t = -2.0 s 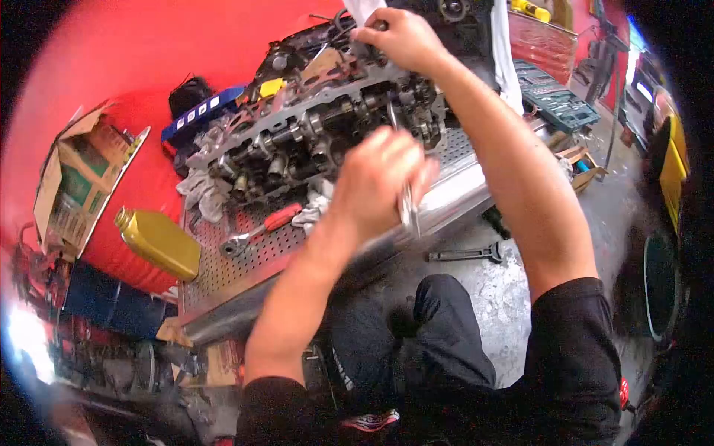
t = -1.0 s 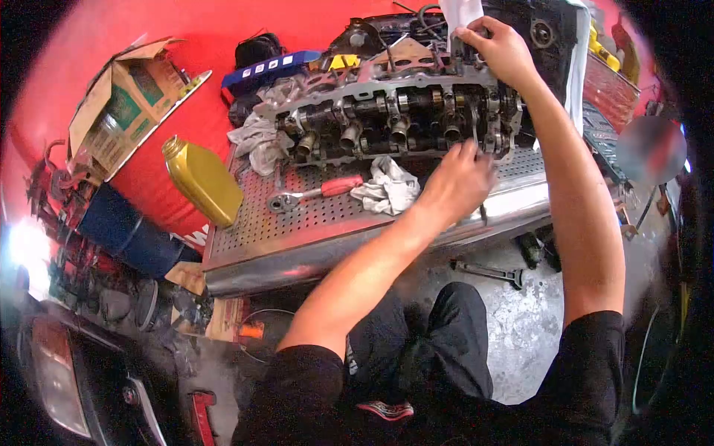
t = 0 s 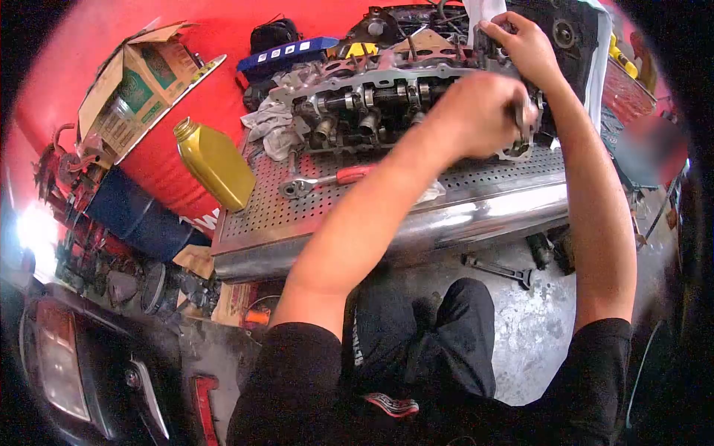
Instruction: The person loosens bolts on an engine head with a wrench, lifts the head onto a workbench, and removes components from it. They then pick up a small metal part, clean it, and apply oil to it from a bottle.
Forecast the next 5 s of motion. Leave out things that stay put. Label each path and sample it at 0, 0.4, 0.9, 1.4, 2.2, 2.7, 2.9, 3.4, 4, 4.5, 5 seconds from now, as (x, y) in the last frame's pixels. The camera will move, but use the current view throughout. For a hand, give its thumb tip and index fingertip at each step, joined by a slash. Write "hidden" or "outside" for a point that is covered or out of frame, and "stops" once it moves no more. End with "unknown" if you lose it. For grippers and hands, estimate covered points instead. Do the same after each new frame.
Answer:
steel combination wrench: (520, 115) (499, 178) (513, 133) (502, 74) (473, 85) (504, 146) (520, 78) (430, 217) (291, 208) stops
left hand: (534, 116)/(509, 116) (505, 190)/(499, 184) (532, 121)/(513, 128) (531, 85)/(507, 95) (519, 90)/(495, 108) (522, 154)/(505, 155) (522, 88)/(514, 91) (455, 224)/(441, 225) (300, 190)/(293, 199) stops
right hand: (483, 26)/(495, 27) (488, 22)/(500, 25) (482, 27)/(493, 28) (483, 26)/(494, 26) (484, 27)/(491, 24) (486, 22)/(491, 25) (488, 22)/(490, 19) (516, 32)/(537, 38) (549, 134)/(548, 132) (550, 101)/(555, 90) (527, 74)/(538, 81)

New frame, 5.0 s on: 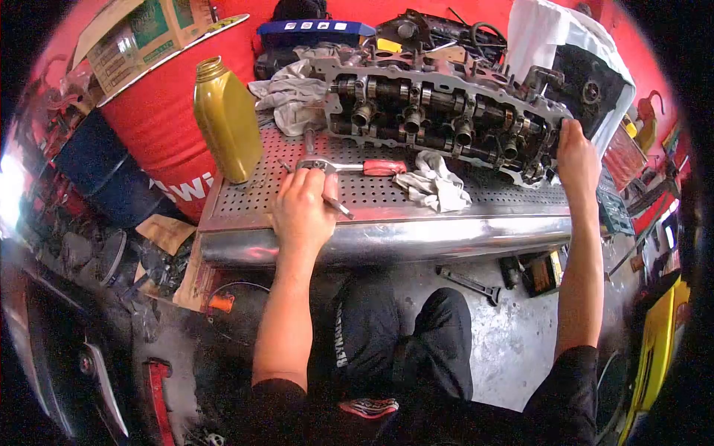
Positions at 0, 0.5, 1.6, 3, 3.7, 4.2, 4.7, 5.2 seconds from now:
right hand: (565, 122)/(570, 129) (565, 133)/(569, 139) (557, 159)/(560, 164) (567, 134)/(572, 114) (564, 141)/(572, 117) stops

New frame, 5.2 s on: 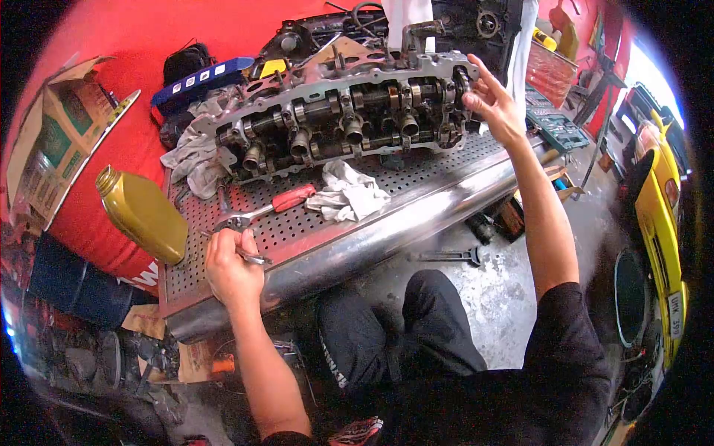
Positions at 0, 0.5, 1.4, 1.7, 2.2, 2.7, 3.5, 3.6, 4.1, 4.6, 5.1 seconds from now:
steel combination wrench: (238, 250) (238, 236) (255, 230) stops
camshaft with toothed sprocket: (462, 86) (453, 91) (433, 94) (444, 92) stops
left hand: (246, 233)/(239, 243) (228, 238)/(220, 215) (462, 135)/(451, 143) (471, 92)/(456, 101) (469, 86)/(455, 92) (464, 122)/(486, 64) (477, 122)/(486, 59) (489, 97)/(454, 42) (476, 113)/(475, 59) (479, 95)/(457, 36) (478, 105)/(469, 47)
right hand: (463, 94)/(471, 57) (484, 105)/(465, 101) (487, 114)/(456, 110) stops

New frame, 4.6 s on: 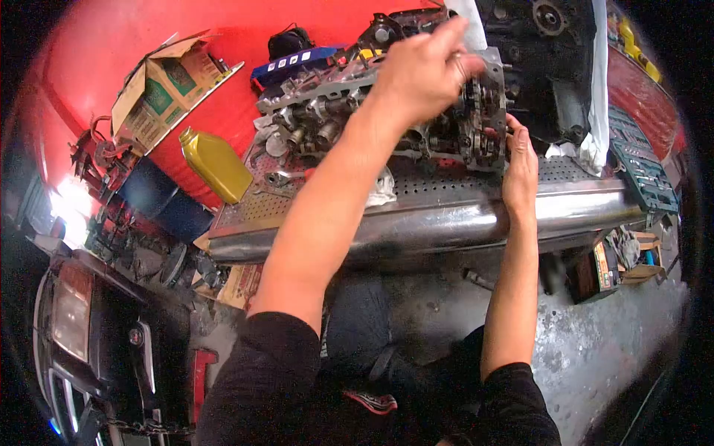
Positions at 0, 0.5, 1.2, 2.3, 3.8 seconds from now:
left hand: (488, 95)/(459, 23) (489, 107)/(467, 34) (480, 76)/(458, 29) (483, 86)/(468, 33) (483, 74)/(462, 27)

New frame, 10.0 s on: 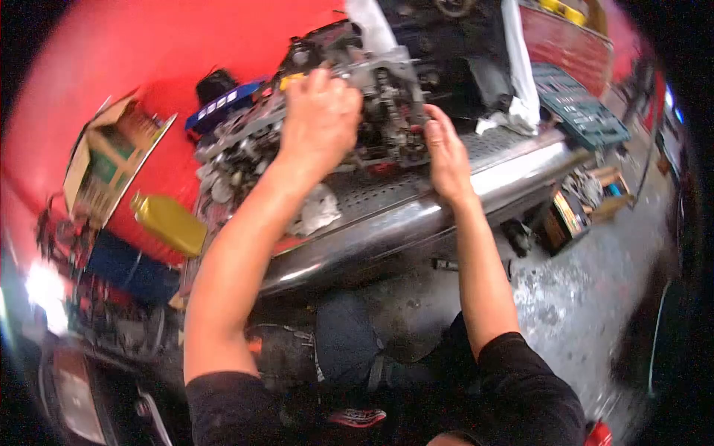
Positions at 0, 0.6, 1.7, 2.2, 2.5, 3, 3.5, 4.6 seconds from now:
crumpled white rag: (316, 211) (316, 211) (316, 211) (285, 216) (291, 213) (293, 220) (289, 222) hidden
left hand: (351, 116)/(347, 103) (365, 114)/(351, 106) (362, 196)/(349, 200) (275, 294)/(265, 283) (233, 309)/(225, 301) (250, 297)/(242, 288) (292, 275)/(282, 264) (264, 213)/(259, 193)
right hand: (430, 124)/(427, 108) (432, 122)/(428, 107) (432, 119)/(430, 107) (293, 231)/(287, 210) (304, 214)/(302, 205) (325, 208)/(326, 191) (371, 165)/(367, 158) (370, 166)/(376, 162)

